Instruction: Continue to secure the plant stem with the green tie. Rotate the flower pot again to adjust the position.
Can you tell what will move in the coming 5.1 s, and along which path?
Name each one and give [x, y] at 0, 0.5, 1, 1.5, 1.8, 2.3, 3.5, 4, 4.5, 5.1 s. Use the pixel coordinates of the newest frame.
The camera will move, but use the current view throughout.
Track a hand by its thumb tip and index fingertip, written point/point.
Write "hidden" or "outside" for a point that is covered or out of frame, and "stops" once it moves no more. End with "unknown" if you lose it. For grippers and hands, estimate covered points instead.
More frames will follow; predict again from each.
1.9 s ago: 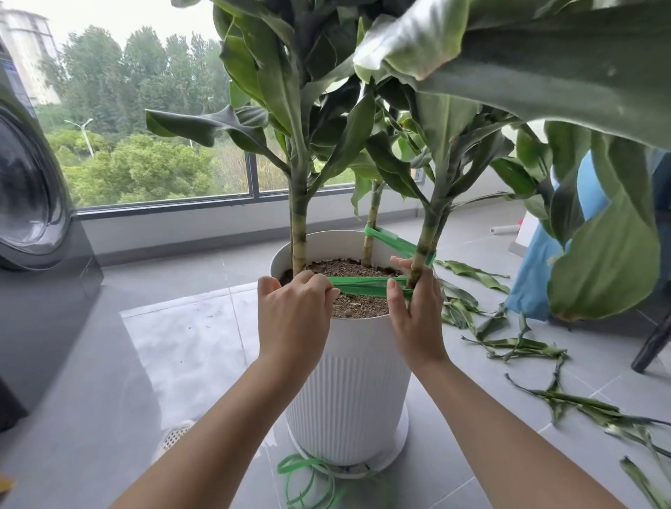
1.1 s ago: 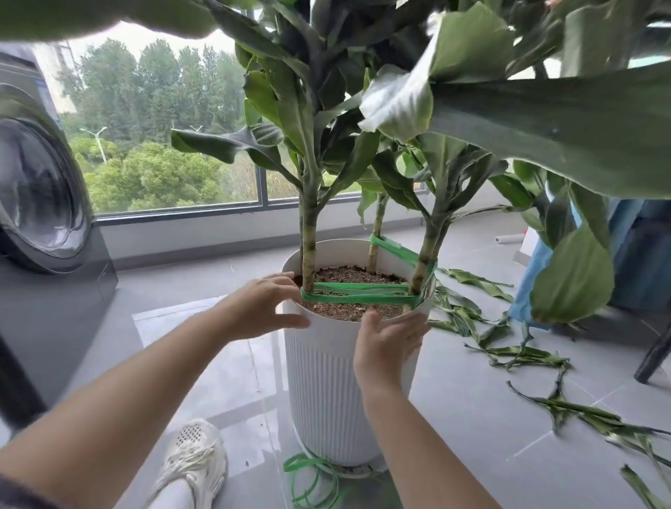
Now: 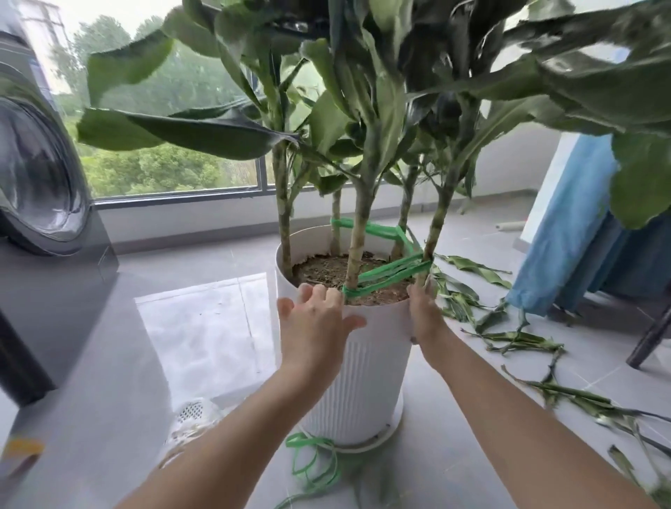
white ribbed flower pot with leafy plant: [354, 341] [341, 341] [358, 341] [370, 346] [371, 345] [347, 331] stops
long green plastic tie: [312, 462] [312, 462] [312, 462] [312, 462] [312, 462] [312, 462] [344, 507] [357, 398] [362, 351] [349, 353]
left hand: [364, 310]/[336, 305] [320, 298]/[296, 296] [371, 304]/[339, 312] [389, 308]/[358, 318] [374, 324]/[364, 305] [347, 385]/[376, 347] [334, 440]/[340, 417] [352, 376]/[346, 372] [340, 344]/[334, 342] [352, 367]/[342, 378]
right hand: [403, 282]/[407, 288] [385, 300]/[411, 310] [418, 286]/[410, 292] [432, 280]/[415, 285] [429, 280]/[417, 286] [412, 382]/[398, 372] [386, 433]/[384, 439] [387, 394]/[393, 400] [397, 353]/[398, 359] [389, 344]/[392, 348]

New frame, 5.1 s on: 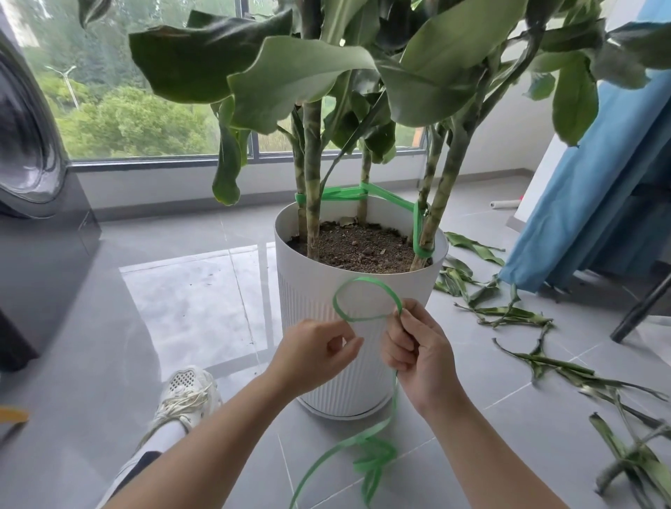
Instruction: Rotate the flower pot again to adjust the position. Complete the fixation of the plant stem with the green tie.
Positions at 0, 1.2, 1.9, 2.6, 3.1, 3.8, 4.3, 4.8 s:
long green plastic tie: [392, 310] [396, 369] [372, 303] [362, 262] [376, 272] [390, 273] [382, 267] [358, 206]
left hand: [356, 336]/[345, 347] [334, 406]/[335, 408] [343, 291]/[344, 301] [306, 196]/[311, 200] [298, 187]/[306, 197] [320, 202]/[320, 211] [303, 187]/[316, 194] [353, 189]/[343, 205]
right hand: [397, 312]/[400, 317] [396, 301]/[399, 305] [417, 252]/[414, 265] [378, 193]/[366, 193] [359, 212]/[357, 206] [345, 205]/[337, 207] [338, 213]/[338, 227] [360, 209]/[348, 222]

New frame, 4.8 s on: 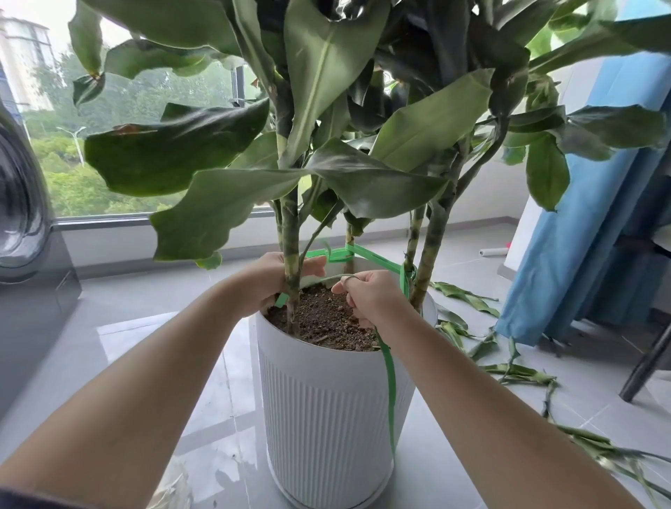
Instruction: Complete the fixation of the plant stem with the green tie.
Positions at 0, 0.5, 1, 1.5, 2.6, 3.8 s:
long green plastic tie: [341, 277] [338, 265] [339, 279] [309, 285] [318, 277] [323, 301]
left hand: [335, 260]/[326, 273] [309, 245]/[318, 250] [333, 299]/[319, 297] [327, 257]/[319, 273] [325, 253]/[327, 257] [335, 265]/[330, 278]
right hand: [344, 277]/[332, 291] [350, 288]/[337, 295] [357, 283]/[341, 290] [358, 281]/[342, 293] [358, 273]/[346, 288] [395, 284]/[385, 302]

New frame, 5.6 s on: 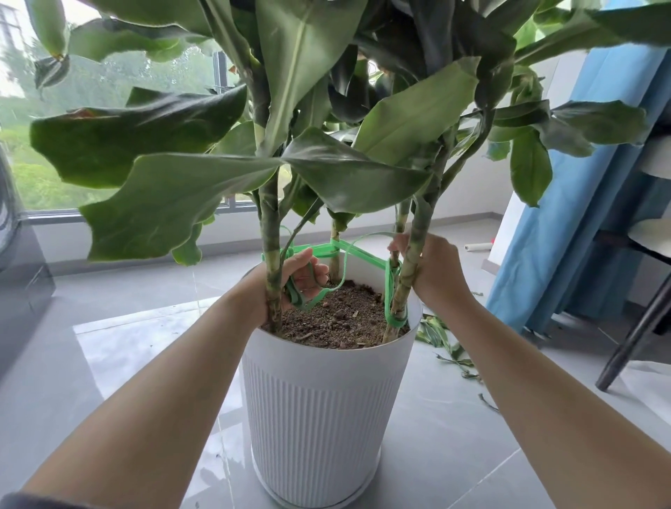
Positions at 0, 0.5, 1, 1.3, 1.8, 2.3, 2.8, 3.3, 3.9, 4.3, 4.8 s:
long green plastic tie: [304, 294] [309, 281] [292, 276] [258, 279] [239, 303] [256, 323] [242, 343] [260, 360] [311, 373] [328, 367] [346, 346]
left hand: [313, 251]/[318, 262] [313, 276]/[310, 270] [269, 282]/[262, 287] [267, 291]/[247, 298] [256, 301]/[242, 321] [273, 313]/[263, 335] [272, 329]/[269, 341] [288, 350]/[293, 350] [350, 358]/[356, 356] [369, 354]/[375, 352] [374, 340]/[369, 348]
right hand: [402, 245]/[390, 248] [386, 265]/[379, 271] [409, 282]/[393, 281] [413, 288]/[413, 292] [414, 312]/[422, 324] [398, 326]/[411, 343] [381, 323]/[380, 326] [377, 317]/[389, 311] [378, 323]/[392, 315] [378, 320]/[398, 316] [382, 325]/[405, 318]

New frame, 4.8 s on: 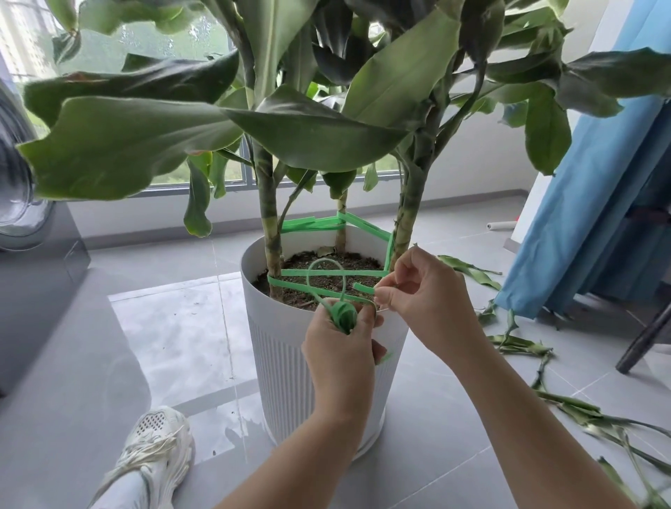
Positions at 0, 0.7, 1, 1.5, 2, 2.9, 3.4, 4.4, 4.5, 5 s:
long green plastic tie: [341, 311] [350, 300] [346, 298] [347, 317] [349, 317] [339, 286] [341, 277] stops
left hand: [368, 305]/[363, 313] [378, 302]/[370, 297] [338, 303]/[349, 302] [337, 331]/[330, 328] [339, 306]/[348, 306] [336, 289]/[339, 290] [352, 277]/[335, 282] [351, 284]/[339, 293] stops
right hand: [377, 292]/[400, 286] [376, 295]/[398, 288] [374, 292]/[393, 288] [375, 291]/[390, 287] [372, 288]/[394, 287] [366, 292]/[396, 290] [382, 293]/[384, 291] [371, 292]/[367, 304] [363, 298]/[360, 304] [354, 310]/[361, 323]

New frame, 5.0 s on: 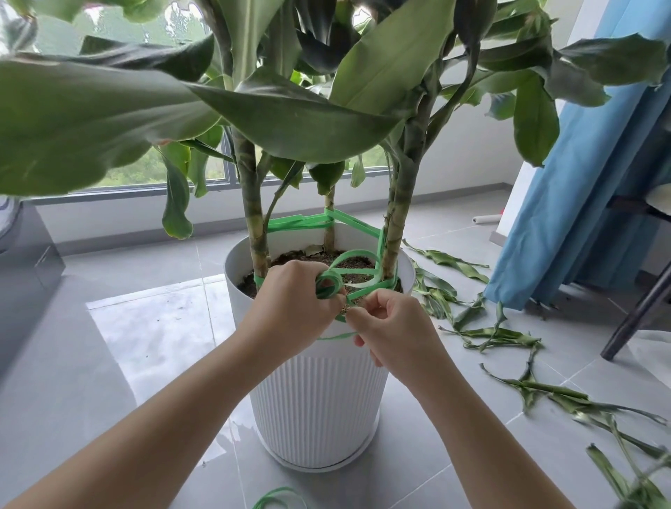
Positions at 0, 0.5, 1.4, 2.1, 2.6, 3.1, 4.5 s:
long green plastic tie: [333, 281] [333, 283] [343, 297] [363, 294] [360, 290] [359, 289] [361, 283]
left hand: [341, 288]/[327, 297] [339, 286]/[319, 299] [337, 294]/[336, 303] [342, 289]/[344, 295] [343, 281]/[345, 285] [344, 278]/[348, 286] [346, 286]/[336, 287]
right hand: [346, 312]/[354, 325] [349, 334]/[339, 324] [329, 336]/[327, 337] [394, 296]/[395, 315] [361, 312]/[369, 308] [381, 296]/[382, 302] [379, 279]/[395, 287]

